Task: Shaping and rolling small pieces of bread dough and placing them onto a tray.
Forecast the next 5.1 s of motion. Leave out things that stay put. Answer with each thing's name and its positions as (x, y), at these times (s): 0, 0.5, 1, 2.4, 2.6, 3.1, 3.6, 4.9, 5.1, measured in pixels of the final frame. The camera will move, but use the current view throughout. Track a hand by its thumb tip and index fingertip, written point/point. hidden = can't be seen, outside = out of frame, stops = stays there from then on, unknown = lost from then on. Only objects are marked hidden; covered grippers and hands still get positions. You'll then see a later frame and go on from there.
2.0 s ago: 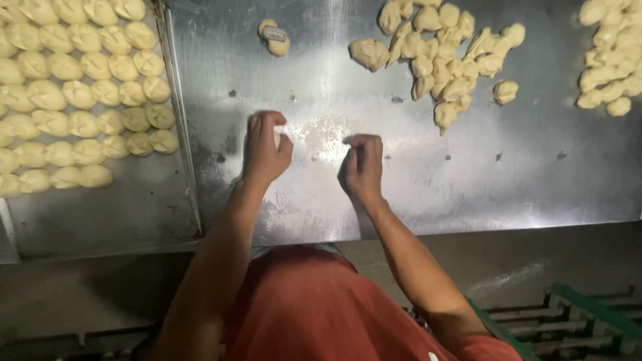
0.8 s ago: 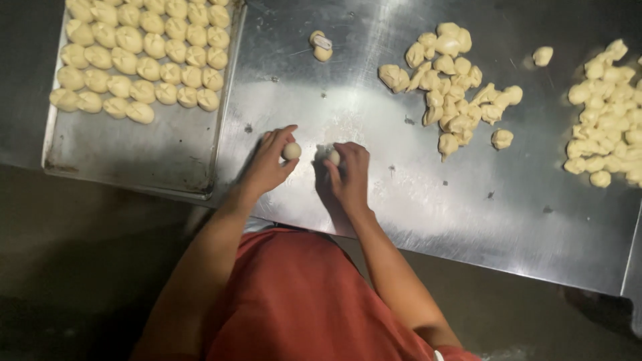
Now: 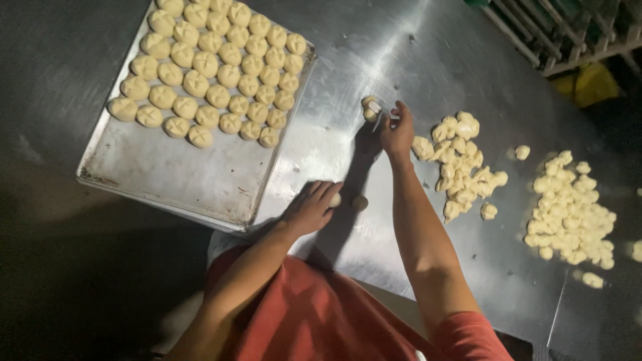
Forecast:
small dough ball: (334, 201) (338, 199) (347, 202) (357, 214) (353, 214) (355, 214) (357, 216) hidden hidden
small dough ball: (359, 204) (359, 204) (359, 204) (359, 204) (359, 204) (359, 204) (359, 204) (374, 203) (373, 210)
razor blade: (374, 106) (400, 166) (396, 226) (367, 212) (359, 207) (373, 222) (365, 213) (388, 198) (408, 206)
left hand: (331, 213)/(341, 184) (337, 209)/(343, 187) (346, 210)/(351, 187) (348, 224)/(354, 207) (343, 224)/(353, 207) (354, 222)/(348, 211) (348, 226)/(356, 210) (370, 212)/(376, 199) (368, 216)/(374, 198)
right hand: (387, 116)/(397, 102) (399, 170)/(405, 166) (397, 231)/(396, 229) (367, 218)/(371, 217) (360, 214)/(362, 209) (373, 228)/(376, 228) (364, 220)/(368, 218) (385, 204)/(390, 201) (407, 210)/(408, 212)

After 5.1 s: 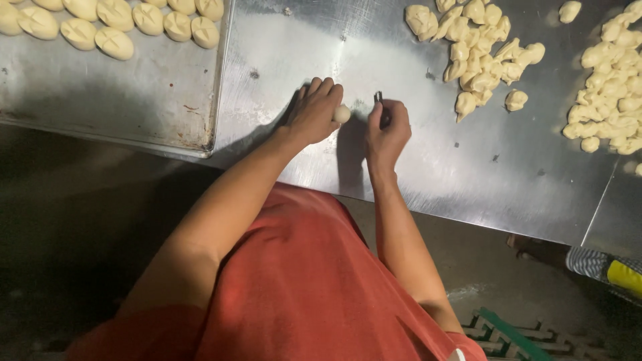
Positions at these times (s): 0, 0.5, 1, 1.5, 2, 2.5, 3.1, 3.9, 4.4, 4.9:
small dough ball: hidden hidden hidden hidden hidden hidden (328, 127) (318, 114) (169, 43) (160, 29)
small dough ball: (342, 114) (341, 111) (342, 108) (343, 111) (341, 111) (345, 106) (351, 113) (368, 106) (210, 53) (180, 32)
razor blade: (378, 98) (355, 109) (347, 111) (362, 113) (346, 117) (375, 97) outside stops
left hand: (336, 123)/(338, 98) (336, 124)/(340, 97) (337, 116)/(336, 103) (337, 127)/(339, 103) (336, 117)/(335, 105) (339, 122)/(338, 100) (259, 179)/(243, 150) (320, 126)/(321, 105) (183, 61)/(169, 32) (177, 51)/(162, 16)
right hand: (379, 105)/(380, 107) (355, 116)/(359, 113) (347, 122)/(353, 116) (360, 121)/(363, 121) (343, 126)/(348, 121) (377, 105)/(379, 103) outside (358, 113)/(371, 98) (217, 70)/(221, 43) (194, 60)/(195, 27)

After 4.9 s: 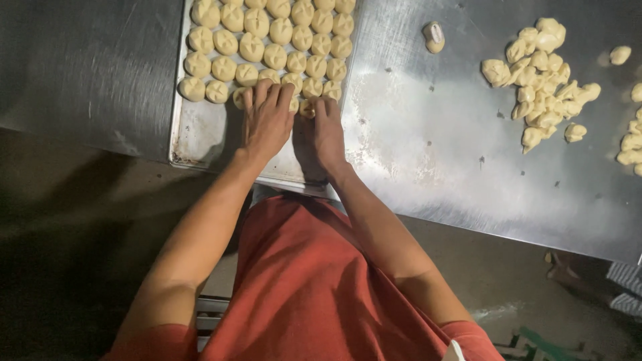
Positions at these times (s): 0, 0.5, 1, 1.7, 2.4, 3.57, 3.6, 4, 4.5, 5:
small dough ball: (293, 104) (319, 122) stops
small dough ball: (308, 107) (337, 124) stops
piece of dough: (496, 72) (496, 72) (496, 72) (461, 124) (420, 176) hidden hidden hidden hidden hidden
left hand: (294, 115)/(291, 91) (336, 154)/(338, 131) (415, 166)/(419, 135) (402, 161)/(415, 141) (415, 185)/(418, 171) (415, 169)/(419, 160) (413, 175)/(418, 165) (367, 161)/(370, 148) (427, 107)/(426, 107) (386, 171)/(391, 162)
right hand: (304, 120)/(311, 97) (454, 177)/(476, 166) (450, 199)/(461, 183) (457, 129)/(469, 114) (420, 185)/(432, 164) (456, 183)/(461, 173) (454, 189)/(460, 178) (482, 196)/(485, 187) (460, 130)/(467, 121) (476, 195)/(477, 187)

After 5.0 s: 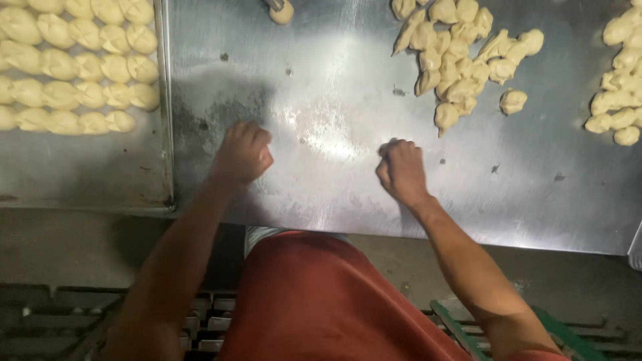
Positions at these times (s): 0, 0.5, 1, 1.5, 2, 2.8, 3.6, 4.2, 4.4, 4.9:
piece of dough: hidden hidden hidden hidden hidden hidden (344, 171) (303, 122) (310, 112) (306, 124)
small dough ball: hidden hidden hidden hidden hidden hidden (253, 163) (254, 128) (255, 123) (262, 130)
left hand: (263, 150)/(264, 138) (273, 59)/(271, 55) (261, 159)/(266, 148) (300, 91)/(298, 76) (272, 143)/(277, 135) (256, 154)/(258, 142) (255, 175)/(251, 149) (263, 140)/(251, 109) (264, 139)/(250, 109) (268, 142)/(258, 116)
right hand: (387, 163)/(384, 152) (390, 81)/(394, 72) (381, 178)/(379, 171) (350, 105)/(349, 93) (391, 172)/(388, 162) (383, 187)/(382, 176) (340, 174)/(352, 155) (308, 108)/(325, 74) (304, 86)/(314, 52) (303, 132)/(316, 113)

